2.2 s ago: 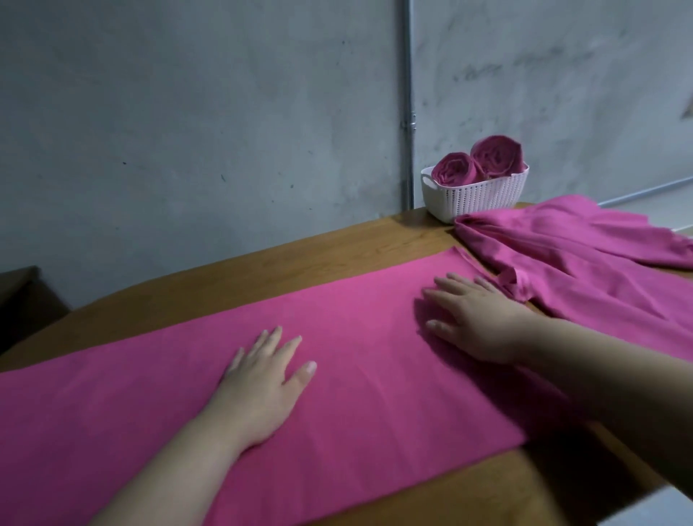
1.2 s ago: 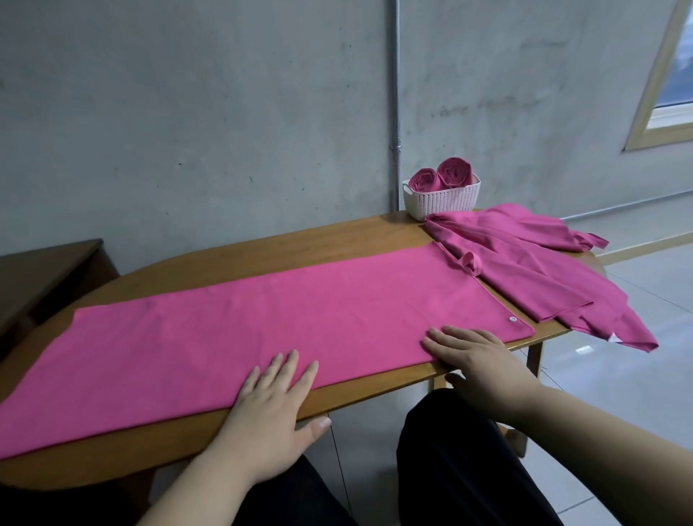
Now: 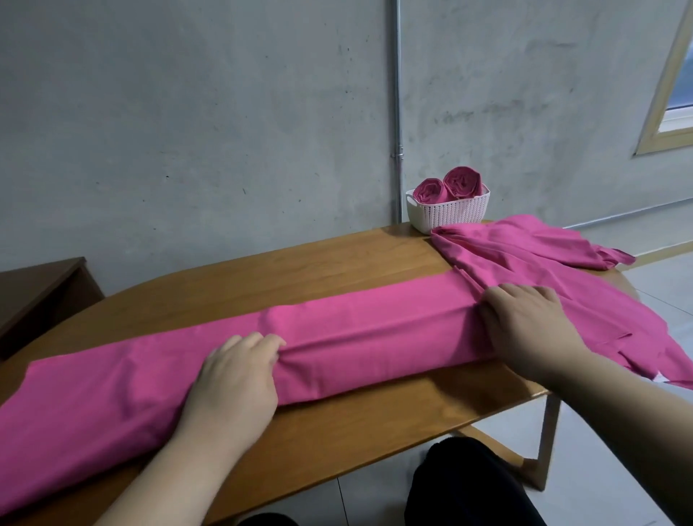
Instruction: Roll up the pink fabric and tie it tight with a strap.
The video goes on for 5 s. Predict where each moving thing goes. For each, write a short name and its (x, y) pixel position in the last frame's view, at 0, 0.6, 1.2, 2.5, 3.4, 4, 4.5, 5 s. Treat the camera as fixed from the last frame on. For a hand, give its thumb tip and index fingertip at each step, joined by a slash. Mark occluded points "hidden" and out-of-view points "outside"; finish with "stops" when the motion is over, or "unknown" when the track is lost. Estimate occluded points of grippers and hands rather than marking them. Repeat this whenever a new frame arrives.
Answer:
long folded pink fabric with strap: (276, 356) (293, 353) (302, 349) (283, 349) (347, 334) (352, 331) (337, 338) (315, 333)
left hand: (265, 352)/(282, 344) (290, 305)/(287, 311) (313, 310)/(313, 301) (360, 330)/(350, 300) (113, 376)/(116, 376) (124, 335)/(124, 339) (112, 340)/(116, 342) (6, 388)/outside
right hand: (487, 304)/(490, 315) (421, 277)/(429, 281) (375, 297)/(383, 305) (402, 292)/(437, 270) (260, 318)/(270, 317) (263, 313)/(270, 316) (238, 308)/(252, 312) (186, 325)/(198, 323)

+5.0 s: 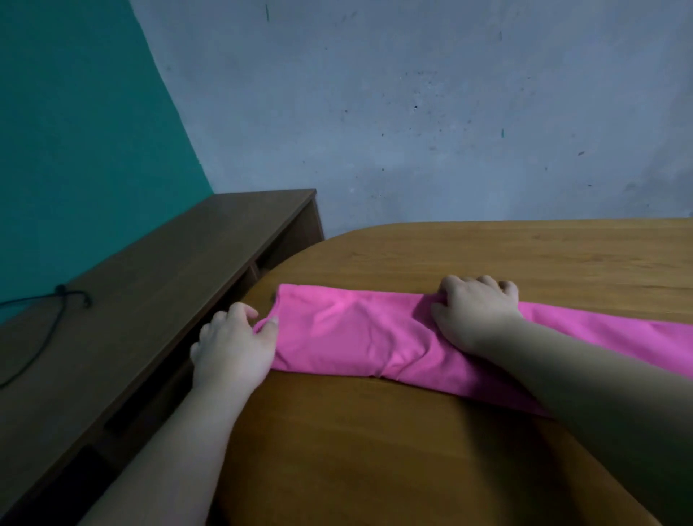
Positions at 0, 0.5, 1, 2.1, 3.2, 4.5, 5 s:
long folded pink fabric with strap: (585, 358) (561, 353) (550, 352) (577, 379) (550, 365) (545, 361) (610, 382)
left hand: (273, 314)/(255, 312) (248, 327)/(250, 339) (235, 328)/(234, 320) (213, 328)/(212, 315) (352, 348)/(356, 319) (310, 331)/(283, 301) (403, 340)/(390, 305)
right hand: (436, 301)/(444, 300) (430, 300)/(434, 298) (425, 298)/(422, 295) (414, 389)/(427, 392) (393, 353)/(403, 361) (385, 386)/(386, 321) (475, 377)/(483, 320)

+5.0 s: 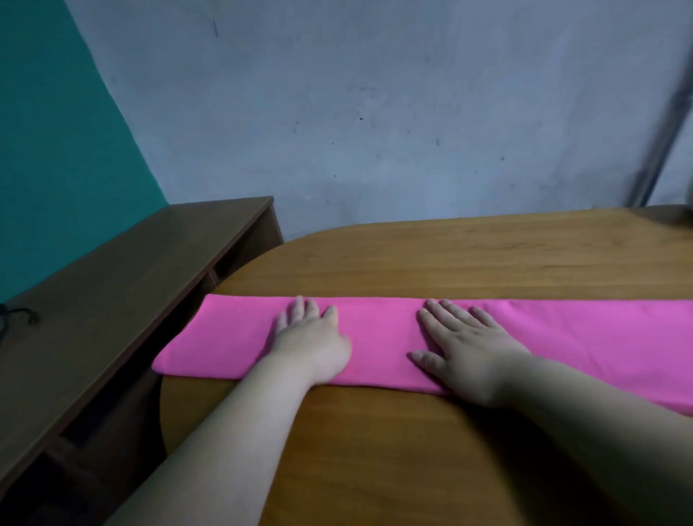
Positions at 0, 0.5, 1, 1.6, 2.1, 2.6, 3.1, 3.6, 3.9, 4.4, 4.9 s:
long folded pink fabric with strap: (514, 342) (520, 350) (486, 350) (497, 325) (531, 299) (592, 280) (625, 313) (617, 319) (576, 271) (573, 247) (625, 286)
left hand: (352, 326)/(340, 297) (490, 335)/(469, 300) (572, 350)/(562, 303) (587, 364)/(592, 309) (603, 260)/(560, 234) (606, 251)/(589, 241) (603, 379)/(569, 328) (618, 395)/(573, 338) (579, 311)/(545, 278) (578, 296)/(551, 264) (655, 484)/(630, 386)
right hand: (409, 348)/(419, 302) (534, 348)/(538, 304) (680, 340)/(692, 299) (619, 292)/(609, 255) (661, 189)/(647, 181) (641, 253)/(634, 238) (632, 404)/(611, 344) (646, 396)/(620, 342) (599, 312)/(579, 278) (597, 298)/(578, 265) outside/(676, 389)

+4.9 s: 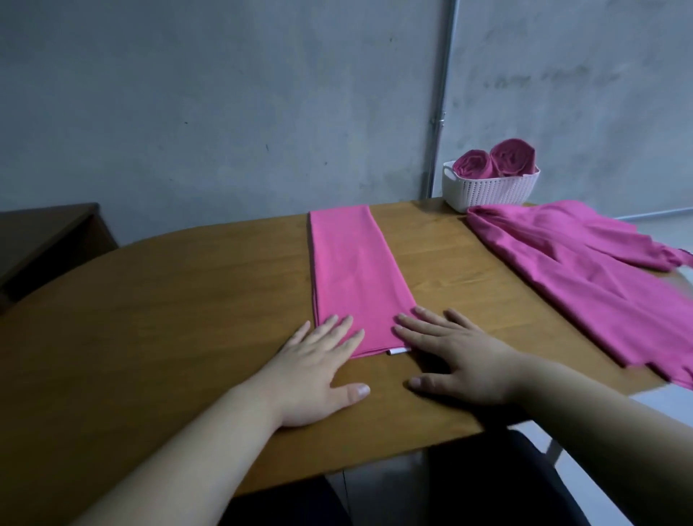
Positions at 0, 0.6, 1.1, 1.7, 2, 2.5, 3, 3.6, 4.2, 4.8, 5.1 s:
long folded pink fabric with strap: (354, 255) (359, 307) (357, 302) (355, 306) (357, 315) (357, 311) (356, 317) stops
left hand: (368, 384)/(366, 325) (356, 461)/(367, 443) (345, 407)/(353, 400) (353, 445)/(349, 405) (339, 423)/(344, 416) (343, 430)/(348, 405) (329, 414)/(328, 413) (331, 417)/(331, 385) (335, 424)/(330, 378) (337, 419)/(328, 377) (327, 398)/(327, 378)
right hand: (410, 379)/(391, 320) (442, 433)/(429, 417) (430, 396)/(432, 395) (442, 402)/(433, 389) (442, 394)/(445, 402) (434, 383)/(443, 381) (446, 400)/(433, 390) (429, 408)/(427, 358) (426, 364)/(410, 362) (423, 384)/(416, 373) (426, 381)/(416, 367)

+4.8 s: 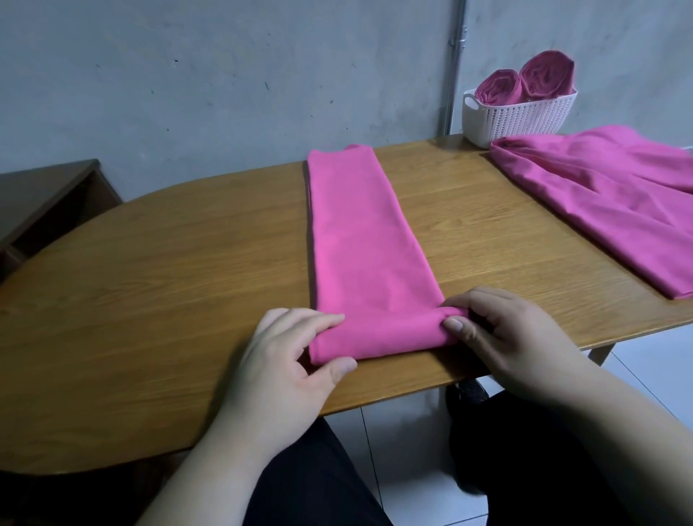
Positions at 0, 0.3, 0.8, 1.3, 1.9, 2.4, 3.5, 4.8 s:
long folded pink fabric with strap: (366, 252) (366, 252) (366, 254) (367, 257) (367, 257) (367, 262) (377, 271) (376, 274)
left hand: (354, 356)/(343, 315) (343, 333)/(342, 317) (352, 353)/(331, 310) (342, 331)/(331, 309) (343, 330)/(332, 289) (339, 335)/(329, 298) (356, 346)/(336, 294) (345, 345)/(326, 289)
right hand: (446, 319)/(437, 311) (450, 314)/(438, 303) (437, 329)/(440, 306) (440, 344)/(440, 302) (439, 338)/(440, 297) (432, 338)/(436, 284) (452, 307)/(435, 297) (450, 306)/(446, 306)

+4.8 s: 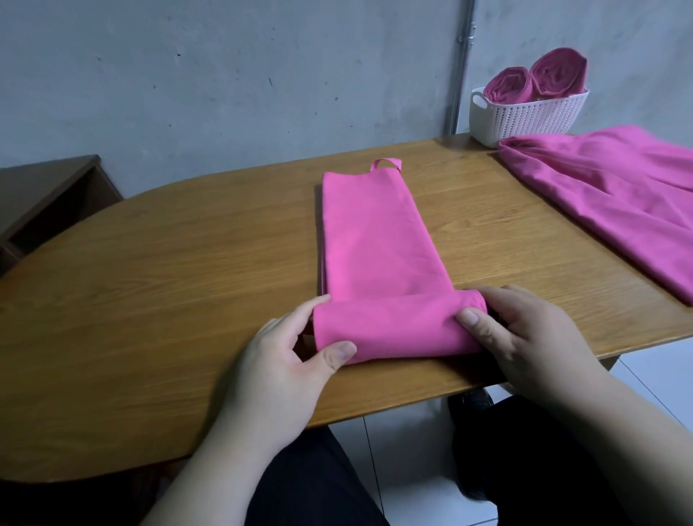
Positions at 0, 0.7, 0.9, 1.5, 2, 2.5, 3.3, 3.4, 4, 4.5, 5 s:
long folded pink fabric with strap: (384, 277) (381, 280) (381, 281) (388, 288) (389, 293) (388, 297) (391, 302) (391, 306) (391, 315) (394, 327) (398, 333)
left hand: (351, 351)/(332, 292) (351, 338)/(327, 290) (352, 343)/(331, 293) (345, 331)/(332, 282) (350, 337)/(332, 282) (354, 340)/(334, 302) (367, 364)/(331, 279) (363, 359)/(327, 282) (358, 350)/(333, 287) (358, 351)/(333, 287) (359, 364)/(333, 285)
right hand: (462, 312)/(455, 310) (453, 322)/(452, 310) (446, 349)/(447, 280) (450, 354)/(447, 285) (450, 356)/(443, 279) (454, 338)/(449, 259) (453, 334)/(445, 293) (459, 320)/(450, 306) (448, 330)/(443, 294) (452, 332)/(453, 306) (461, 322)/(455, 320)

